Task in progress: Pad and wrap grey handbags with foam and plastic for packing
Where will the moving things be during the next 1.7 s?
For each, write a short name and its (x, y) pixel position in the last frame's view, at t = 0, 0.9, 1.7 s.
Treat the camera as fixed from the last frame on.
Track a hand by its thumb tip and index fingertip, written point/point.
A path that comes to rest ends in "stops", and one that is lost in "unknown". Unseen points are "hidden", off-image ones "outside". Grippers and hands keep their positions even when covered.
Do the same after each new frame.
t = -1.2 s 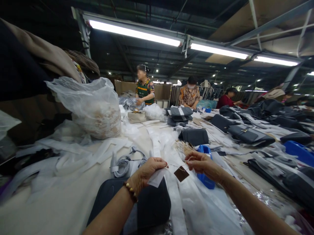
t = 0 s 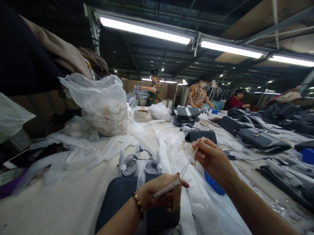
hang tag with string: (173, 189) (179, 188) (176, 184)
left hand: (179, 174)/(187, 188) (178, 164)/(185, 166) (164, 162)/(164, 163)
right hand: (199, 141)/(200, 146) (178, 153)/(180, 159) (168, 163)/(170, 168)

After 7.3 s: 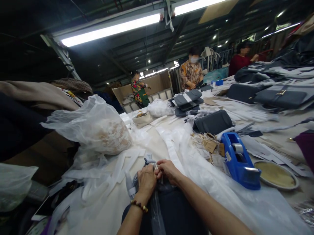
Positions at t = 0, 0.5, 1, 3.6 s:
dark grey handbag with coiled straps: (161, 211) (163, 210) (178, 211) outside
left hand: (155, 169)/(154, 170) (146, 173)/(149, 175) (156, 175)/(155, 172) outside/(108, 225)
right hand: (154, 163)/(154, 165) (155, 155)/(156, 155) (153, 164)/(152, 162) (203, 225)/(193, 205)

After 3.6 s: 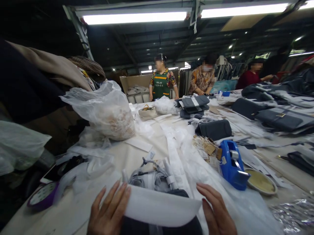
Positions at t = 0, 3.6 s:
dark grey handbag with coiled straps: (158, 222) (159, 182)
white foam padding sheet: (161, 206) (179, 185)
left hand: (117, 206)/(126, 190) (176, 200)/(170, 200)
right hand: (201, 203)/(195, 188) (196, 205)/(188, 197)

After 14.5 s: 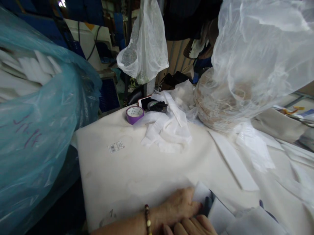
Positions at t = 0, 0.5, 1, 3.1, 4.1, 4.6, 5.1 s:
dark grey handbag with coiled straps: (240, 225) (228, 229) outside outside outside hidden hidden
white foam padding sheet: (202, 197) (200, 193) (192, 201) hidden hidden hidden hidden
left hand: (201, 206)/(198, 206) (203, 202)/(192, 206) (187, 206)/(188, 211) outside/(186, 206) unknown

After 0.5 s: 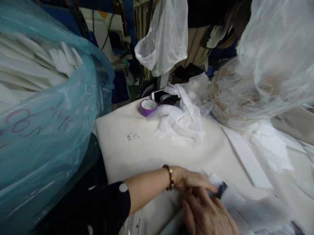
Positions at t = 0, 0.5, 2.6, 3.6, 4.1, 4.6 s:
dark grey handbag with coiled straps: (243, 219) (218, 230) outside outside hidden hidden
white foam padding sheet: (214, 185) (207, 190) hidden hidden hidden hidden
left hand: (217, 193)/(205, 195) (202, 195)/(202, 199) outside/(199, 194) unknown

